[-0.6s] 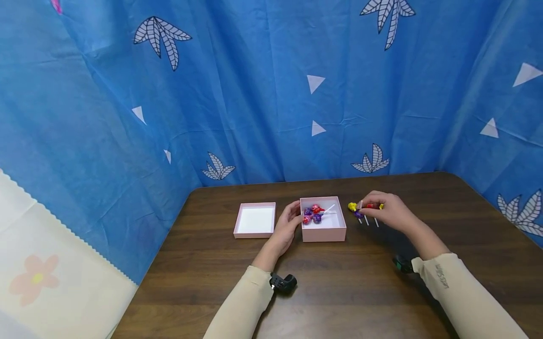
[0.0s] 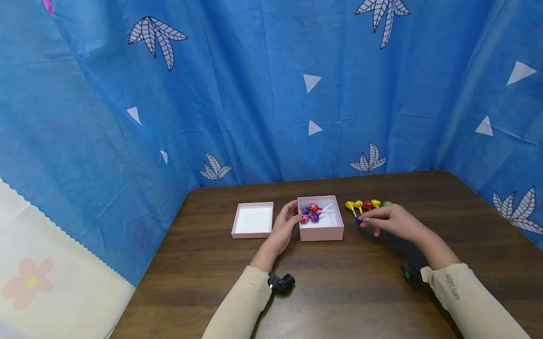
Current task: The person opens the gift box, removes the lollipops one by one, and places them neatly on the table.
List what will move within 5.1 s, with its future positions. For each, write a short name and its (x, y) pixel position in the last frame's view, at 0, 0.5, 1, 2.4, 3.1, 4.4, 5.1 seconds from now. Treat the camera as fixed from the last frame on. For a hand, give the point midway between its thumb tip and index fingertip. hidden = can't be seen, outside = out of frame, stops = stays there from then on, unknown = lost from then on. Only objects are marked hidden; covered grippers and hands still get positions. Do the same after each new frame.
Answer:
right hand: (365, 222) (366, 232) (365, 240) (366, 224) (362, 207) (320, 212) (316, 217)

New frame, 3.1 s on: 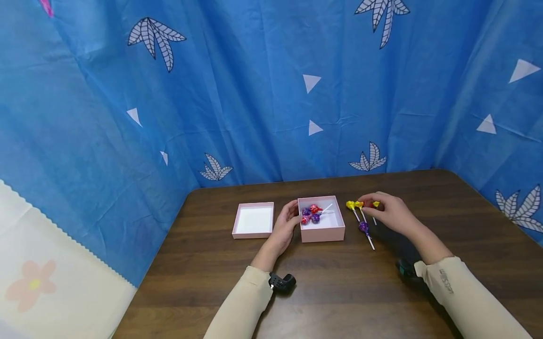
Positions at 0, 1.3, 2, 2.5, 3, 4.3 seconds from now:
right hand: (363, 207) (320, 212) (317, 217) (316, 221) (316, 224) (315, 217)

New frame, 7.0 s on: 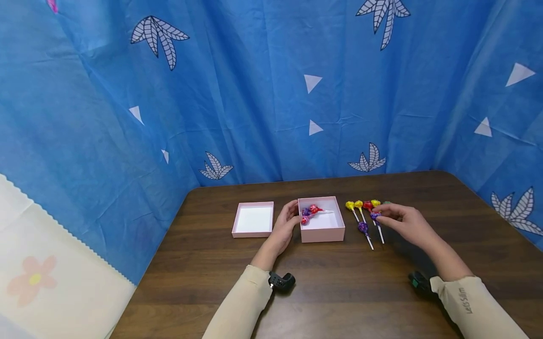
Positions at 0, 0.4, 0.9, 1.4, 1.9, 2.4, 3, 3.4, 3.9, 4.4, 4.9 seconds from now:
purple lollipop: (375, 218) (379, 223) (376, 227) stops
right hand: (377, 215) (380, 220) (378, 224) (375, 226) (375, 226) (375, 224) (381, 217) (380, 212) (361, 204) (337, 203) (319, 208)

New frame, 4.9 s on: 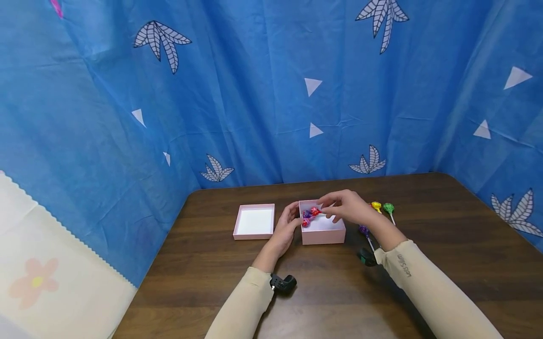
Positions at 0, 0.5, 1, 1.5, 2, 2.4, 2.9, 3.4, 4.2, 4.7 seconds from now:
pink lollipop: (305, 222) (305, 222) (305, 222) (305, 223) (304, 226) (305, 225) (306, 219) (311, 211) (332, 200) (350, 199)
right hand: (320, 210) (308, 218) (306, 221) (305, 224) (305, 227) (305, 228) (305, 222) (312, 212) (333, 202) (353, 199)

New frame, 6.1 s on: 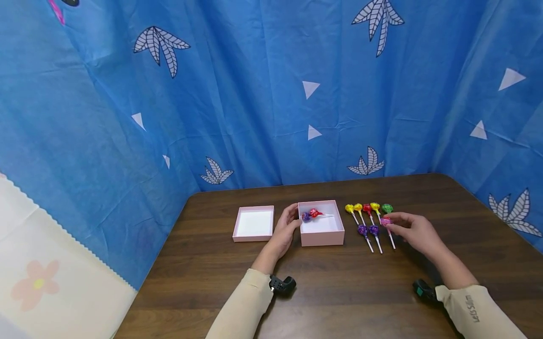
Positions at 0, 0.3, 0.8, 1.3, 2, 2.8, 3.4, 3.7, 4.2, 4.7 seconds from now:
right hand: (387, 222) (386, 224) (385, 228) (384, 231) (385, 231) (390, 220) (391, 212) (387, 207) (371, 198) (348, 199)

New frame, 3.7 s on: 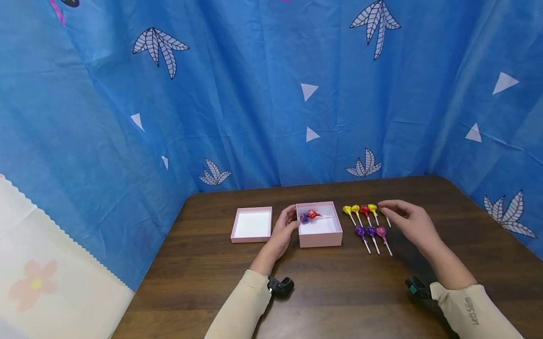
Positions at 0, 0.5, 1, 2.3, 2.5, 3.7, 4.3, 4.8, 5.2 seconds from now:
red lollipop: (312, 215) (312, 215) (312, 215) (312, 215) (311, 215) (308, 217) (309, 214) (311, 208) (319, 204)
right hand: (384, 208) (368, 199) (346, 200) (313, 211) (313, 214) (307, 219) (309, 215) (312, 210) (318, 206)

